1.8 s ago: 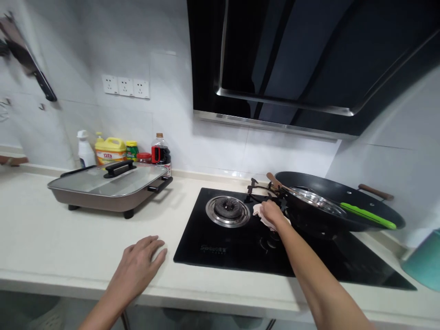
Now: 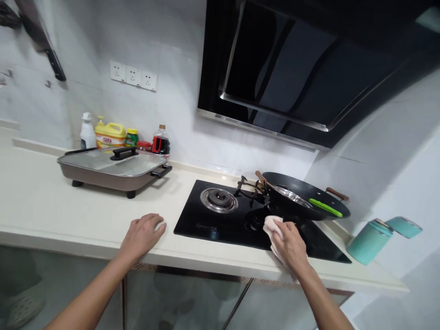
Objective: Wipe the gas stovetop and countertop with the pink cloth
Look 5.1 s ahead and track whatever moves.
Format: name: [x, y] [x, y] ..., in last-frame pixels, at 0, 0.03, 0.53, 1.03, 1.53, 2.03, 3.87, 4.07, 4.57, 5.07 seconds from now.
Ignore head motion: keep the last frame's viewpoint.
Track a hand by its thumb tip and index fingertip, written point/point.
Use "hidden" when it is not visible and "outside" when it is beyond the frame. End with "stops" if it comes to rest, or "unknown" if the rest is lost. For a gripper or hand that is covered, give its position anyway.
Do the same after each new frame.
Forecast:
pink cloth: [274, 233] [276, 229] [274, 246] [307, 251] [263, 249] [173, 250] [201, 249] [207, 254] [323, 276] [343, 273]
right hand: [275, 233]/[271, 224] [274, 230]/[271, 222] [270, 235]/[270, 237] [304, 234]/[302, 231] [257, 250]/[259, 235] [171, 254]/[176, 243] [191, 261]/[199, 250] [201, 258]/[207, 249] [321, 258]/[322, 256] [336, 255]/[343, 255]

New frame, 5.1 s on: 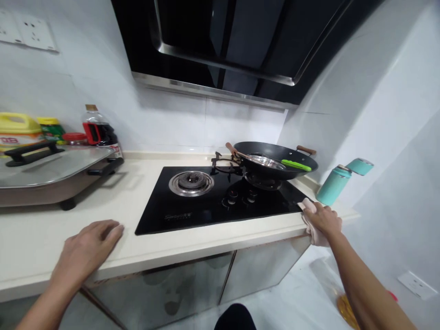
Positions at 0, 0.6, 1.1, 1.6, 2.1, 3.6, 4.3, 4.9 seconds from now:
pink cloth: [312, 222] [190, 245] [213, 254] [311, 233] [278, 237] [151, 252] [194, 248] [64, 293]
left hand: [119, 228]/[118, 229] [120, 230]/[120, 229] [117, 232]/[120, 230] [120, 231]/[120, 230] [121, 233]/[122, 229] [110, 234]/[117, 229] [229, 246]/[227, 235] [83, 270]/[90, 251]
right hand: [306, 209]/[311, 206] [181, 262]/[190, 240] [224, 266]/[217, 244] [313, 239]/[311, 219] [281, 246]/[276, 227] [164, 218]/[166, 215] [224, 213]/[218, 209] [219, 224]/[218, 214]

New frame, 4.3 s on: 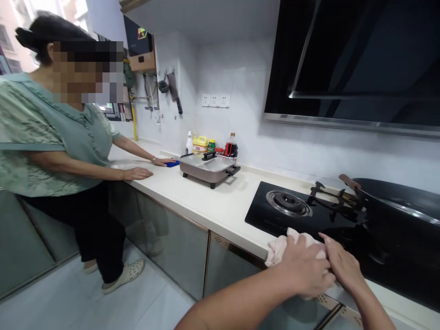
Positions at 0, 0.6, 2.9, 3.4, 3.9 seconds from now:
pink cloth: [289, 252] [213, 224] hidden [331, 304] [248, 261]
left hand: [337, 275]/[330, 265] [221, 218]/[224, 210] unknown
right hand: [328, 241]/[316, 235] [315, 250]/[313, 241] stops

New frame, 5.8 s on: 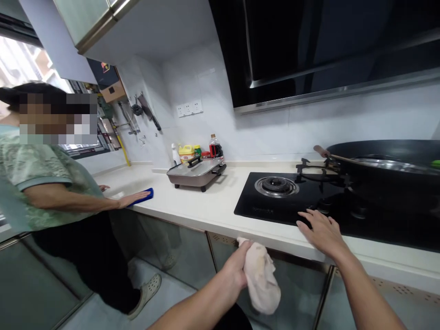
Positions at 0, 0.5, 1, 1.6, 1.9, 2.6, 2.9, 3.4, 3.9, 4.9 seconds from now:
pink cloth: [261, 277] [243, 221] [246, 228] [290, 236] [306, 242] [208, 220] [223, 223] [292, 240] [282, 240] [368, 254]
left hand: [255, 239]/[262, 247] [253, 236]/[244, 210] [233, 245]/[249, 221] [289, 257]/[298, 231] [306, 265]/[321, 239] [205, 231]/[207, 215] [217, 238]/[222, 218] [292, 263]/[299, 232] [243, 217]/[249, 209] [230, 206]/[227, 203]
right hand: [301, 221]/[300, 215] [300, 221]/[299, 214] [299, 221]/[298, 214] [309, 211]/[298, 209] [310, 212]/[299, 213] [303, 217]/[295, 215] [305, 217]/[295, 214] [315, 221]/[308, 215] [271, 257]/[267, 227] [371, 274]/[368, 256]

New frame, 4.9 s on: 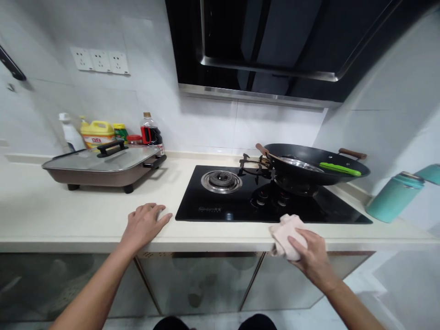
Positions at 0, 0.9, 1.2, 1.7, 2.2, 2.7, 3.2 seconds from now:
pink cloth: [288, 237] [233, 234] [185, 232] [292, 232] [361, 234] [275, 231] [237, 241]
right hand: [288, 252]/[289, 240] [218, 262]/[218, 234] [171, 254]/[167, 232] [290, 250]/[288, 232] [361, 248]/[359, 225] [278, 256]/[265, 229] [241, 256]/[233, 236]

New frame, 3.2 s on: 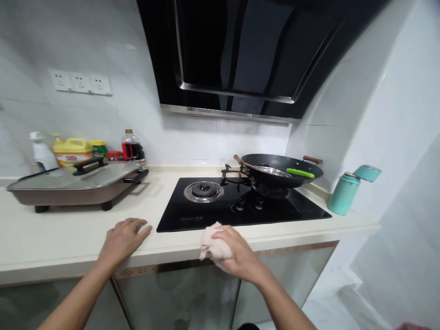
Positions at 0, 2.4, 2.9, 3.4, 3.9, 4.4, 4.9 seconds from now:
pink cloth: [217, 246] [335, 225] [254, 235] [206, 220] [202, 224] [217, 203] [219, 200]
right hand: [221, 259]/[212, 241] [332, 223]/[335, 226] [252, 234]/[252, 234] [209, 204]/[208, 205] [189, 236]/[190, 218] [212, 204]/[213, 200] unknown

